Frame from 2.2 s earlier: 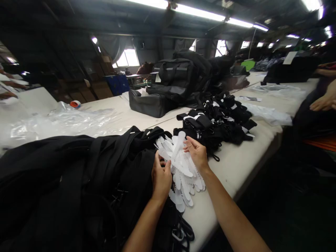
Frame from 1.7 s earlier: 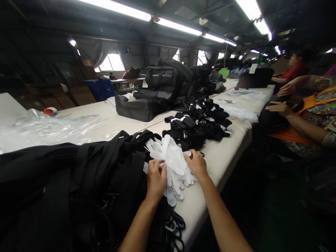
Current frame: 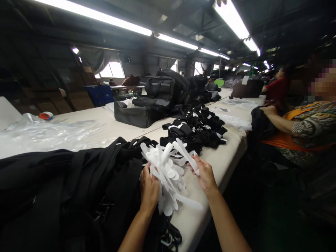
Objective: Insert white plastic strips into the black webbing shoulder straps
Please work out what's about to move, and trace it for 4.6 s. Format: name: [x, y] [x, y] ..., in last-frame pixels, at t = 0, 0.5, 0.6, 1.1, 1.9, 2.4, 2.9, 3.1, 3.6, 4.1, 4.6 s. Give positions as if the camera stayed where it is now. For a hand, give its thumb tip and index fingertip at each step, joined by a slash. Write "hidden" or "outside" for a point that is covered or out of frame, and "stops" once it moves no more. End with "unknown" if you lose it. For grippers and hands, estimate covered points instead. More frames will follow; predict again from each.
small stack of serrated white plastic strips: [188, 157] [143, 161] [140, 162] [152, 166] [160, 169] [154, 168] [163, 167] [153, 166] [163, 169] [149, 166] [162, 167]
left hand: [154, 169]/[151, 162] [155, 165]/[155, 164] [152, 164]/[152, 164] [158, 166]/[159, 166] [165, 167]/[167, 174] [160, 165]/[162, 169] [170, 172]/[168, 177] [160, 167]/[159, 170] [166, 168]/[168, 172] [155, 164]/[157, 167] [168, 168]/[169, 172]
right hand: [195, 155]/[190, 158] [158, 155]/[157, 163] [151, 160]/[153, 167] [168, 154]/[164, 155] [163, 159]/[165, 167] [169, 151]/[175, 143] [165, 158]/[167, 163] [169, 153]/[171, 158] [164, 158]/[164, 166] [172, 149]/[173, 153] [165, 158]/[168, 166]

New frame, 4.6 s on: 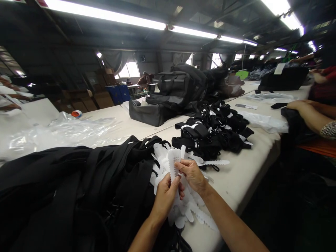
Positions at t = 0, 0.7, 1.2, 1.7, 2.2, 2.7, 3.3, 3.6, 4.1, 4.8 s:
small stack of serrated white plastic strips: [173, 172] [170, 172] [162, 172] [166, 173] [159, 171] [165, 172] [159, 171] [165, 172] [154, 170] [173, 174]
left hand: [180, 175]/[181, 178] [175, 175]/[174, 177] [172, 174]/[168, 174] [176, 177]/[171, 175] [166, 171]/[164, 168] [171, 172]/[171, 175] [167, 170]/[167, 172] [172, 172]/[172, 171] [159, 170]/[163, 170] [178, 176]/[178, 182]
right hand: [176, 163]/[180, 173] [173, 165]/[176, 170] [184, 153]/[185, 150] [176, 164]/[178, 173] [188, 153]/[184, 156] [175, 162]/[174, 169] [183, 155]/[186, 149] [173, 164]/[170, 167] [189, 152]/[189, 154] [175, 165]/[180, 173]

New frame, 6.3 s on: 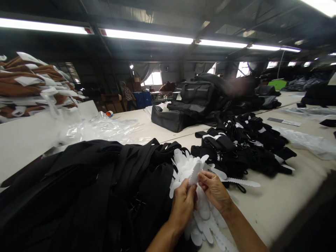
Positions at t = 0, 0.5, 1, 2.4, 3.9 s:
small stack of serrated white plastic strips: [192, 180] [185, 177] [184, 178] [184, 179] [192, 181]
left hand: [195, 184]/[196, 192] [189, 178]/[191, 181] [192, 179]/[190, 184] [190, 180]/[190, 188] [193, 181]/[198, 194]
right hand: [197, 174]/[199, 180] [201, 167]/[199, 170] [204, 168]/[207, 175] [197, 172]/[198, 180] [196, 174]/[195, 182]

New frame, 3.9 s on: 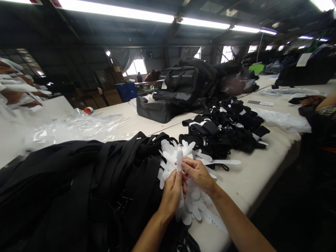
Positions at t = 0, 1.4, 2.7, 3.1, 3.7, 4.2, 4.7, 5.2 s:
small stack of serrated white plastic strips: [179, 170] [169, 168] [173, 167] [174, 167] [179, 167] [181, 169] [169, 166] [175, 172]
left hand: [180, 170]/[185, 180] [172, 168]/[179, 171] [173, 165]/[177, 170] [175, 168]/[179, 171] [184, 172]/[185, 179] [185, 174]/[186, 183] [170, 166]/[174, 174] [184, 173]/[185, 184]
right hand: [182, 163]/[182, 170] [190, 154]/[188, 159] [198, 171]/[191, 166] unknown

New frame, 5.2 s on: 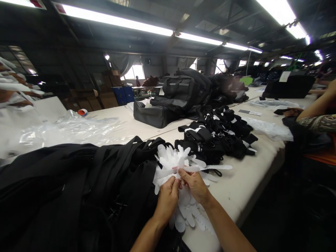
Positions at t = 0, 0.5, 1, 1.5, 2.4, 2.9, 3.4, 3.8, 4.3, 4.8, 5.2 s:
small stack of serrated white plastic strips: [171, 176] [176, 173] [174, 176] [167, 169] [174, 178] hidden hidden hidden hidden hidden hidden
black webbing shoulder strap: hidden hidden hidden hidden hidden [122, 244] hidden hidden hidden outside outside
left hand: [179, 178]/[180, 189] [176, 176]/[178, 187] [182, 181]/[180, 189] [168, 177]/[169, 167] [176, 209]/[185, 198] outside unknown
right hand: [180, 168]/[177, 174] [184, 164]/[180, 163] [182, 166]/[184, 169] [213, 175]/[211, 172] [208, 188]/[207, 178] [127, 211]/[134, 212] unknown

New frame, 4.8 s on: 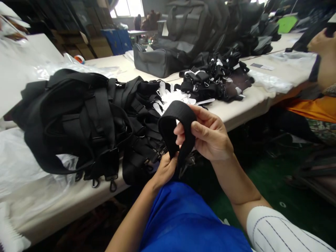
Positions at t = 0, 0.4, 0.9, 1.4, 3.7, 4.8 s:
black webbing shoulder strap: [178, 126] [177, 134] [162, 157] [162, 159] [158, 174] [172, 176]
serrated white plastic strip: hidden hidden hidden hidden [177, 130] [179, 195]
left hand: [179, 151]/[186, 152] [182, 166]/[186, 158] [150, 145]/[149, 142] [154, 147]/[157, 146] [160, 187]/[167, 186] [171, 187]/[173, 182]
right hand: [192, 123]/[178, 107] [187, 107]/[178, 93] [181, 162]/[176, 155] [172, 167]/[171, 164] [178, 130]/[179, 135] [180, 189]/[179, 190]

